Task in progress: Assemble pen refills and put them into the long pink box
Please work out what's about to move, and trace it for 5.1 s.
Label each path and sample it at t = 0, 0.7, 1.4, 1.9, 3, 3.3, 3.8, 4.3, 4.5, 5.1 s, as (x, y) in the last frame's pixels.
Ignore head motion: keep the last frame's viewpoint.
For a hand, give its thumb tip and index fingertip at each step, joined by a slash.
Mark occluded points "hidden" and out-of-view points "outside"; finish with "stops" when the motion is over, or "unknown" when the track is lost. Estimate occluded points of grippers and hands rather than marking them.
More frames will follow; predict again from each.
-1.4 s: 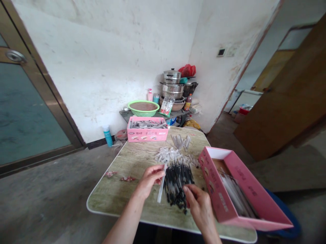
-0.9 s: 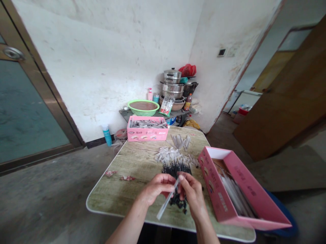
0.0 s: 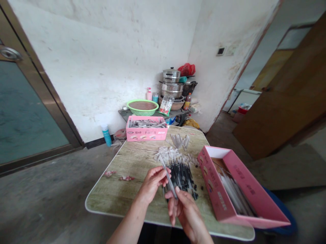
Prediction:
translucent pen: (169, 178) (169, 186) (169, 185) (168, 182) (171, 181) (170, 182) (169, 181) (168, 182) stops
left hand: (167, 171)/(170, 172) (165, 169)/(170, 170) (166, 168)/(168, 169) (165, 167)/(167, 169) (168, 168)/(171, 170) (165, 167)/(168, 168) (165, 166)/(167, 167) stops
right hand: (177, 188)/(166, 195) (174, 189)/(166, 195) (172, 190)/(166, 200) (170, 189)/(166, 199) (179, 184)/(169, 194) (177, 188)/(171, 199) (175, 189)/(173, 198) (176, 188)/(170, 197) (174, 189)/(171, 197) (173, 189)/(171, 197)

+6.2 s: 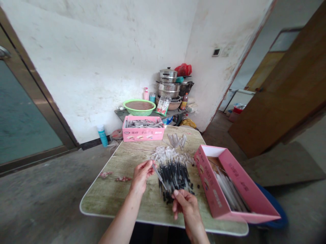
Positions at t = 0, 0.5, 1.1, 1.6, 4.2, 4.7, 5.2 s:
translucent pen: (158, 175) (158, 174) (154, 168) (167, 179) hidden hidden hidden
left hand: (154, 161)/(155, 162) (155, 163)/(156, 164) (150, 159)/(150, 160) (164, 166)/(167, 167) (141, 161)/(139, 160) (139, 170)/(138, 164) (139, 170)/(138, 165)
right hand: (176, 190)/(174, 199) (186, 188)/(185, 193) (171, 193)/(173, 205) (172, 185)/(171, 197) (179, 200)/(176, 204) unknown

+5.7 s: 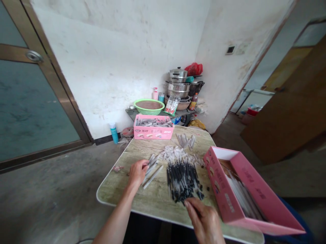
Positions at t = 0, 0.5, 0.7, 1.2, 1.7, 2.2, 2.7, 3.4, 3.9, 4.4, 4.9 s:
translucent pen: (153, 177) (153, 177) (153, 177) (153, 177) (156, 174) (167, 190) (175, 176) (178, 182) (177, 182) (179, 179) (180, 184)
left hand: (148, 167)/(150, 163) (150, 163)/(150, 159) (157, 164)/(157, 161) (152, 126)/(152, 127) (156, 175)/(157, 176) (173, 179)/(174, 178) (167, 169)/(171, 166) (173, 170)/(177, 174) (172, 168)/(176, 173) (175, 166)/(178, 170) (172, 159)/(174, 162)
right hand: (187, 204)/(185, 208) (174, 194)/(174, 206) (172, 184)/(170, 193) (177, 195)/(177, 206) (177, 201)/(176, 214) (185, 181)/(181, 180) (186, 189)/(184, 190) (179, 192)/(176, 199) (177, 192)/(174, 198) (177, 189)/(177, 197) (179, 194)/(177, 202)

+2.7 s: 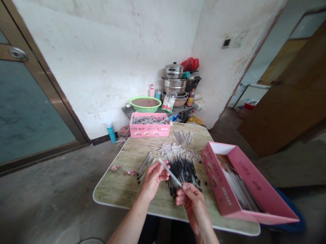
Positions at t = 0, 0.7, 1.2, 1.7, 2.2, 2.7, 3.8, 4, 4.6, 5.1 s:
translucent pen: (171, 174) (174, 180) (172, 179) (174, 176) (176, 181) (189, 177) (171, 177) (171, 177) (171, 176) (166, 168)
left hand: (164, 166)/(168, 163) (170, 167)/(175, 171) (169, 165)/(173, 170) (172, 163)/(175, 167) (168, 156)/(171, 159) (178, 153)/(177, 156) (167, 163)/(169, 166) (167, 163)/(169, 165) (166, 162)/(168, 164) (162, 159)/(164, 161)
right hand: (183, 185)/(182, 186) (176, 189)/(174, 195) (174, 189)/(172, 194) (175, 186)/(175, 193) (176, 191)/(175, 199) (189, 182)/(183, 187) (177, 186)/(175, 194) (178, 184)/(173, 193) (178, 183)/(174, 191) (183, 182)/(184, 189)

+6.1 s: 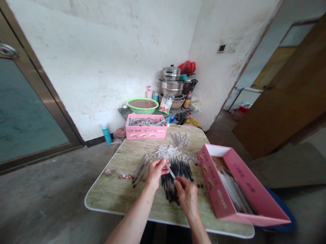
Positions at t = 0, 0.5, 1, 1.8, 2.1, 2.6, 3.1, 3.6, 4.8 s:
translucent pen: (170, 171) (169, 170) (167, 168) (175, 181) (222, 182) hidden hidden hidden hidden
translucent pen: hidden hidden hidden (149, 186) (149, 186) (154, 179) (159, 179) (163, 180) hidden
left hand: (166, 159)/(168, 161) (167, 158)/(169, 160) (163, 155)/(166, 157) (171, 170)/(175, 173) (156, 172)/(156, 171) (157, 176)/(158, 173) (165, 174)/(168, 170) (167, 175)/(171, 171) (143, 120)/(142, 123)
right hand: (176, 179)/(174, 180) (175, 180)/(173, 181) (176, 185)/(175, 190) (179, 187)/(178, 193) (219, 188)/(223, 191) (198, 186)/(197, 187) (175, 181)/(173, 186) (174, 180)/(172, 186) (188, 180)/(185, 179)

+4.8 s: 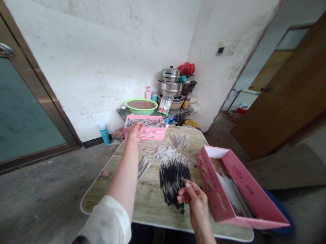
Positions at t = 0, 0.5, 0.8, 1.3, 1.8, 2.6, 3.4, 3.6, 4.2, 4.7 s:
translucent pen: (144, 171) (148, 177) (150, 180) (166, 193) (168, 192) (178, 184) (165, 187) (165, 187) (165, 186) (163, 185)
right hand: (187, 183)/(184, 182) (179, 183)/(175, 184) (175, 185)/(171, 187) (171, 193)/(164, 201) (172, 190)/(164, 197) (182, 191)/(176, 196) (173, 192)/(168, 200) (172, 192)/(170, 200) (170, 193)/(169, 199) (172, 191)/(167, 199)

